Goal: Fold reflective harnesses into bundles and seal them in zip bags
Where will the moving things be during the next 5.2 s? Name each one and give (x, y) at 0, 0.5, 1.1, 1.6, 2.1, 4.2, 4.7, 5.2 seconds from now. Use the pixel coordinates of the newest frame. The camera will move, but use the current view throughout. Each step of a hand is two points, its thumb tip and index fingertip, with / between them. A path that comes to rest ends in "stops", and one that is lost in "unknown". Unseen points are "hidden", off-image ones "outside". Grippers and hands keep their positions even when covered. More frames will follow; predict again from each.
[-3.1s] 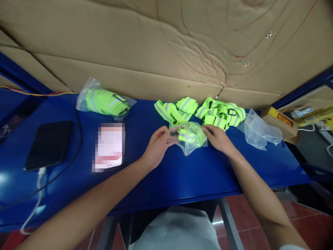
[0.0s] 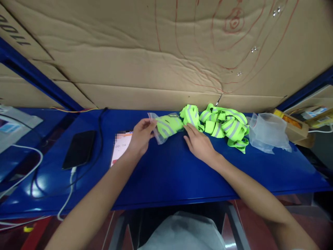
clear zip bag: (166, 126) (178, 130) (174, 129) (176, 130) (170, 130) hidden (262, 139) (255, 131)
neon green reflective harness: (169, 126) (178, 128) (175, 128) (177, 131) (175, 129) (194, 147) stops
left hand: (159, 119)/(155, 122) (179, 141)/(175, 140) (178, 142)/(176, 142) (179, 146)/(179, 146) (158, 131)/(153, 133) (176, 146)/(180, 141) (176, 146)/(180, 141) (184, 152)/(181, 137)
right hand: (183, 137)/(180, 127) (176, 149)/(180, 145) (180, 144)/(179, 146) (186, 143)/(185, 145) (192, 131)/(188, 132) unknown

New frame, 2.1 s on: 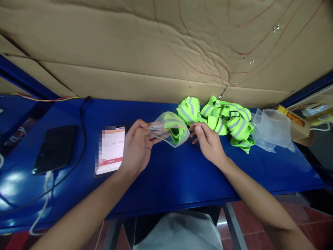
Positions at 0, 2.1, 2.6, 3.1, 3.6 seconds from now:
clear zip bag: (170, 129) hidden (267, 138) (274, 137) (274, 137)
neon green reflective harness: (175, 128) (197, 150) (198, 150) (198, 150) (188, 143)
left hand: (153, 129)/(147, 132) (175, 146)/(179, 141) (175, 146)/(180, 141) (184, 153)/(182, 137) (188, 149)/(176, 130)

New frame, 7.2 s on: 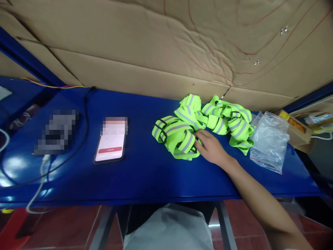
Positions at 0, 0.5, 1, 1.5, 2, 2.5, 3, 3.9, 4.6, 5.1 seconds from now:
neon green reflective harness: (177, 137) (176, 137) (176, 137) (180, 137) (174, 136) (171, 134) (172, 134) (183, 134) (205, 94) (141, 84)
right hand: (194, 140)/(191, 139) (194, 140)/(191, 139) (195, 138)/(194, 141) (192, 139)/(190, 148) (207, 132)/(196, 134) unknown

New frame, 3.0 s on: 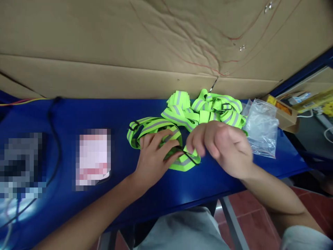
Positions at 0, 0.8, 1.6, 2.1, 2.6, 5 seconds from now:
neon green reflective harness: (162, 140) (173, 140) (191, 94) (106, 91) (151, 103) (172, 140)
left hand: (178, 150)/(176, 146) (177, 139)/(174, 122) outside unknown

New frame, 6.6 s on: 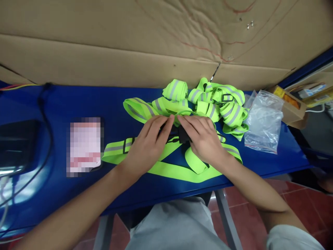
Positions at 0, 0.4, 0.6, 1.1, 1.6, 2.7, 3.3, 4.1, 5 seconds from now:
neon green reflective harness: (174, 147) (177, 148) (176, 150) (173, 157) hidden (180, 159) (191, 166) (177, 165) (174, 157)
left hand: (162, 134)/(178, 115) (168, 138)/(179, 123) (170, 141)/(180, 124) (171, 144)/(190, 127) unknown
right hand: (193, 132)/(178, 117) (194, 138)/(178, 123) (191, 140)/(177, 125) (188, 139)/(183, 116) unknown

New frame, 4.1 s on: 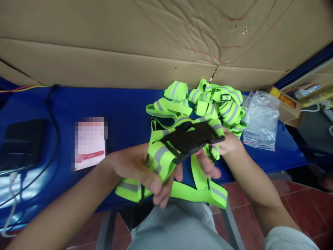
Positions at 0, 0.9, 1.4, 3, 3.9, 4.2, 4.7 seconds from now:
neon green reflective harness: (180, 154) (176, 151) (174, 151) (178, 148) (186, 136) (192, 136) (183, 143)
left hand: (162, 191)/(178, 186) (185, 143)/(186, 134) (183, 137)/(186, 129) (179, 140)/(192, 124) (190, 156)/(204, 148) (188, 153)/(207, 162) (193, 164)/(199, 160)

